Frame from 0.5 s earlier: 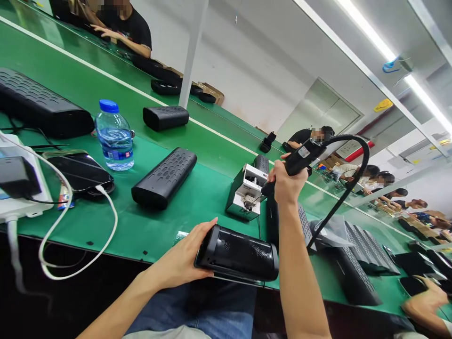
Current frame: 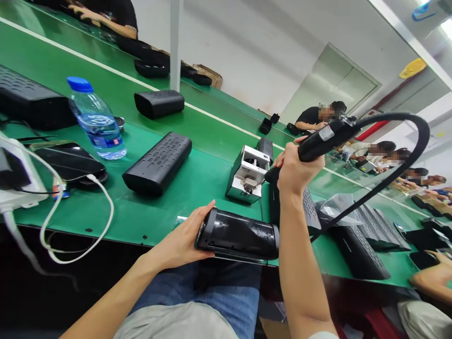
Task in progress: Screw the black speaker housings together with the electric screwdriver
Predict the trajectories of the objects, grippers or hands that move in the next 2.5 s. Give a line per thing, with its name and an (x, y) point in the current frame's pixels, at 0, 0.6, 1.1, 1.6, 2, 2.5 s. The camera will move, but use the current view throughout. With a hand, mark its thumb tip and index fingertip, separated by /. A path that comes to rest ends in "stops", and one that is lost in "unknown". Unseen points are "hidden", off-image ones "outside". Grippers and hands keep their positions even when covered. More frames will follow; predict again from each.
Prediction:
black electric screwdriver: (316, 145) (404, 246) (397, 226) (393, 212) (378, 161) (310, 138)
right hand: (289, 145)/(297, 143) (405, 226)/(438, 213) unknown

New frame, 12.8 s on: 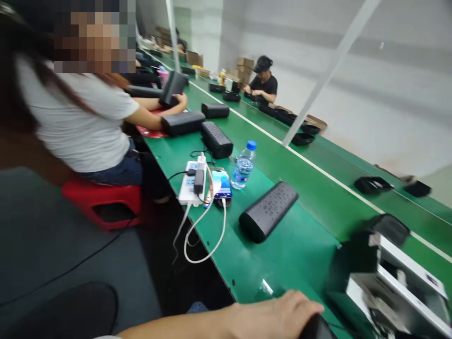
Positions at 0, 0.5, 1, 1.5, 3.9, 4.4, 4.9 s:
black speaker housing with glossy mesh grille: (319, 330) outside outside outside outside outside outside

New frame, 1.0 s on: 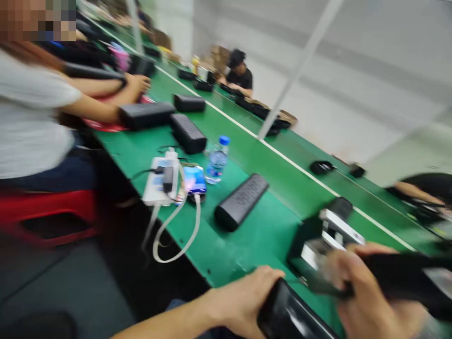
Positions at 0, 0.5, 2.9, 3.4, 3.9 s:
black electric screwdriver: (399, 280) outside hidden outside outside
black speaker housing with glossy mesh grille: (293, 316) outside outside outside outside
left hand: outside/(288, 285) outside/(283, 271) outside/(286, 280) outside/(280, 271) outside/(282, 273)
right hand: (339, 245)/(354, 246) outside unknown

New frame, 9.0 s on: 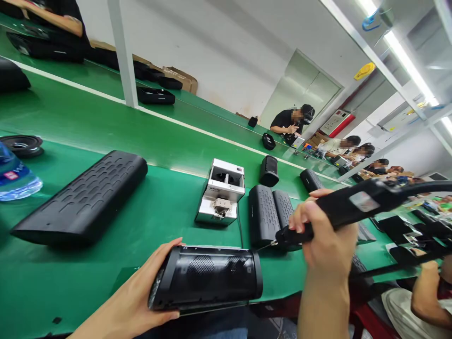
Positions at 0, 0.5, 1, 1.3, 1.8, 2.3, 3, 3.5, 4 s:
black electric screwdriver: (339, 210) (315, 219) (311, 220) (349, 198) (270, 164) hidden hidden hidden (335, 184)
right hand: (300, 201)/(310, 198) (293, 210)/(294, 215) (288, 213)/(290, 215) (298, 182)/(312, 182) (244, 158)/(256, 158) unknown

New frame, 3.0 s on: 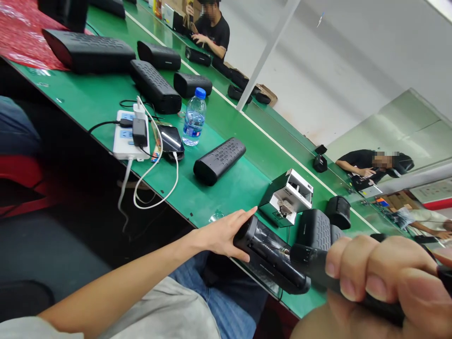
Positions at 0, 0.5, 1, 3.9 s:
black electric screwdriver: (407, 291) (388, 300) outside (345, 240)
black speaker housing with glossy mesh grille: (271, 254) (273, 252) (270, 255) (255, 245)
left hand: (250, 266)/(257, 207) (256, 257)/(257, 204) (244, 261)/(255, 210) (243, 271)/(258, 211)

